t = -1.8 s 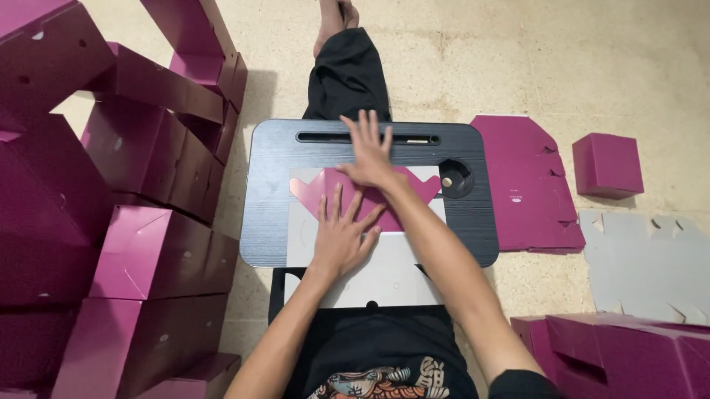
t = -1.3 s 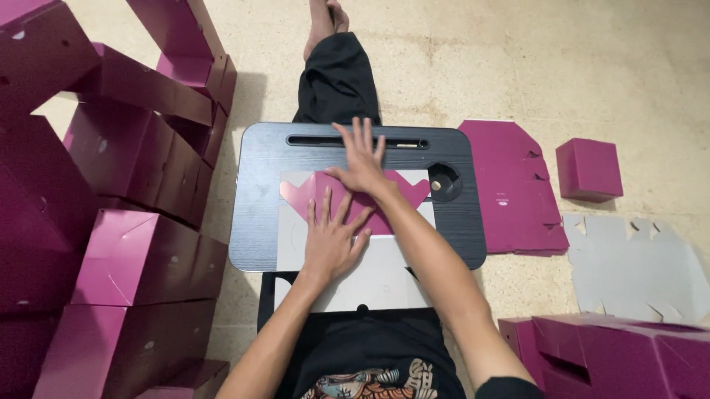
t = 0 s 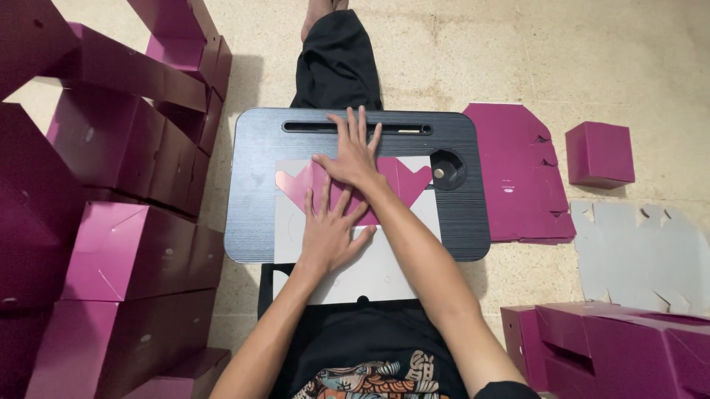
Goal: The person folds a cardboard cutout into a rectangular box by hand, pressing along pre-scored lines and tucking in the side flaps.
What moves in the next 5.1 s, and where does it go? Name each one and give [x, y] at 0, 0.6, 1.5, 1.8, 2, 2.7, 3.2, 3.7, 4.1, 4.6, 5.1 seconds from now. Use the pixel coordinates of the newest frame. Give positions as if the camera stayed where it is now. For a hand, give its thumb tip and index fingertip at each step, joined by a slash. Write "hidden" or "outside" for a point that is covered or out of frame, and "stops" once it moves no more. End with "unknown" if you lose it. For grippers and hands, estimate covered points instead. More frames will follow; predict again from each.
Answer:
magenta and white cardboard box cutout: [356, 215] [357, 215] [358, 219] [359, 216] [359, 215] [359, 208] [358, 208] [359, 207] [360, 208] [359, 202] [359, 201]
left hand: [376, 228]/[369, 204] [376, 226]/[373, 196] [349, 228]/[356, 162] [353, 232]/[361, 158] [361, 200]/[356, 145] [374, 195]/[380, 188] [395, 201]/[399, 187] [395, 204]/[401, 187] [366, 176]/[370, 165] [383, 190]/[380, 164] [384, 190]/[377, 162]
right hand: [313, 158]/[329, 116] [394, 162]/[415, 127] [391, 241]/[443, 177] [392, 238]/[439, 178] [394, 238]/[440, 180] [394, 236]/[439, 179] [394, 237]/[438, 179] [416, 195]/[433, 171] [374, 213]/[381, 183] [397, 149]/[407, 125] [394, 162]/[413, 118]

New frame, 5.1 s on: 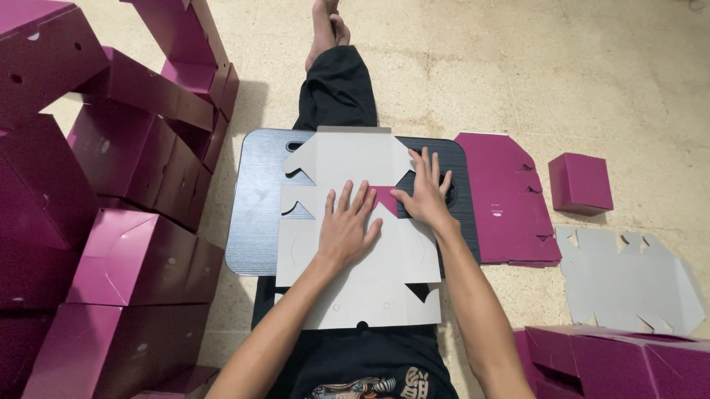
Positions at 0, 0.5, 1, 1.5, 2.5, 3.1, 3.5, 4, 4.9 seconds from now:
right hand: [391, 192]/[409, 152] [392, 212]/[418, 162] [390, 189]/[417, 150] [393, 214]/[413, 165] [393, 197]/[416, 157] [397, 207]/[424, 169] [394, 182]/[421, 145] [398, 213]/[421, 173] [396, 189]/[423, 156]

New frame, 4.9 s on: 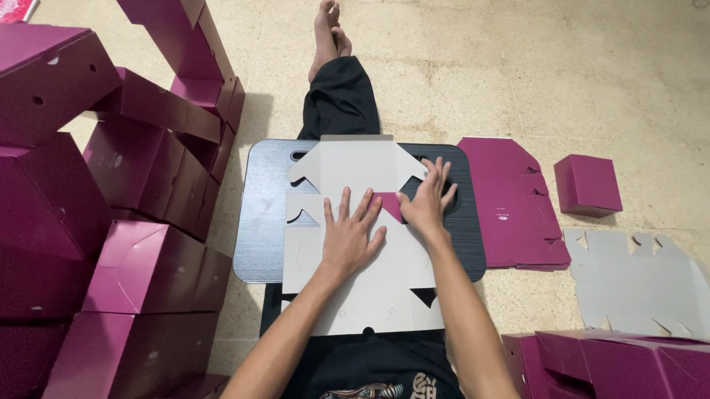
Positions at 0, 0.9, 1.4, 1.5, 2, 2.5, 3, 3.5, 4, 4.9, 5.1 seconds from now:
left hand: [385, 227]/[382, 199] [386, 226]/[380, 197] [374, 218]/[360, 183] [375, 216]/[364, 185] [359, 212]/[357, 197] [311, 227]/[290, 212] [340, 227]/[338, 210] [327, 219]/[337, 207] [324, 212]/[330, 206] stops
right hand: [397, 197]/[422, 163] [400, 225]/[418, 186] [346, 240]/[355, 207] [349, 223]/[362, 196] [353, 229]/[356, 189] [346, 221]/[357, 191] [358, 211]/[358, 188] [345, 223]/[344, 209] [344, 219]/[341, 207] stops

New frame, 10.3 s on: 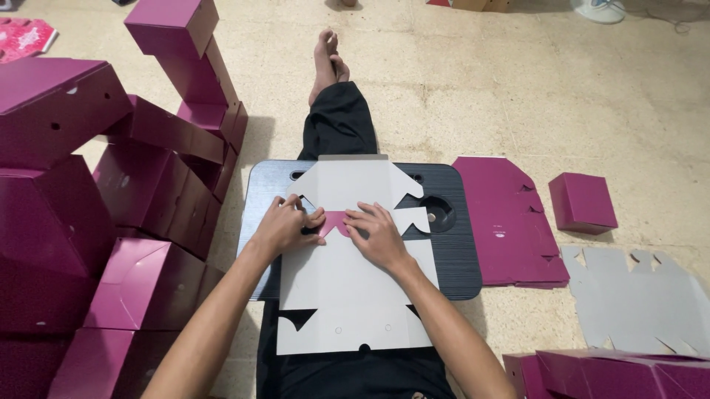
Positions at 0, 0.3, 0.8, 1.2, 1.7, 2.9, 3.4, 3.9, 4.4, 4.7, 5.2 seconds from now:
magenta and white cardboard box cutout: [357, 253] [357, 254] [357, 253] [357, 254] [358, 254] [355, 248] [358, 254] [354, 245] [351, 240] stops
left hand: [321, 240]/[320, 225] [327, 232]/[323, 220] [323, 240]/[321, 222] [318, 243]/[320, 224] [323, 247]/[332, 208] [335, 250]/[331, 239] [380, 294]/[376, 276] [391, 295]/[394, 268] [391, 288]/[395, 264] [391, 284]/[396, 261] [363, 253]/[360, 227]
right hand: [346, 227]/[344, 224] [346, 228]/[344, 225] [347, 226]/[344, 223] [353, 222]/[348, 213] [366, 217]/[358, 215] [350, 216]/[357, 210] [398, 239]/[390, 235] [416, 259]/[427, 249] [417, 246]/[423, 233] [409, 244]/[418, 226] [383, 270]/[393, 237]

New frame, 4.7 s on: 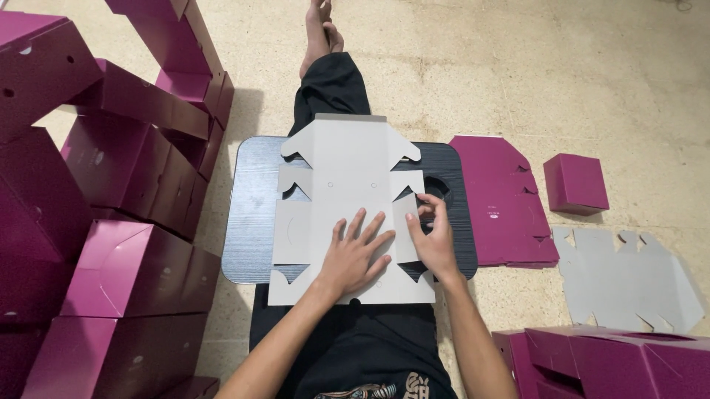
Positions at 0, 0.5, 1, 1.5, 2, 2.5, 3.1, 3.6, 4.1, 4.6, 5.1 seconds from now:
left hand: [390, 255]/[395, 232] [363, 224]/[359, 198] [378, 252]/[377, 218] [378, 250]/[377, 215] [371, 238]/[378, 213] [371, 236]/[376, 211] [377, 244]/[379, 214] [379, 240]/[376, 212] [383, 246]/[378, 214] stops
right hand: [409, 215]/[419, 197] [382, 241]/[392, 208] [397, 218]/[400, 190] [390, 197]/[396, 178] [390, 203]/[400, 171] [389, 247]/[400, 197] [389, 223]/[416, 178] [389, 219]/[408, 178] [389, 243]/[414, 195] [389, 205]/[413, 170] [391, 201]/[410, 169]

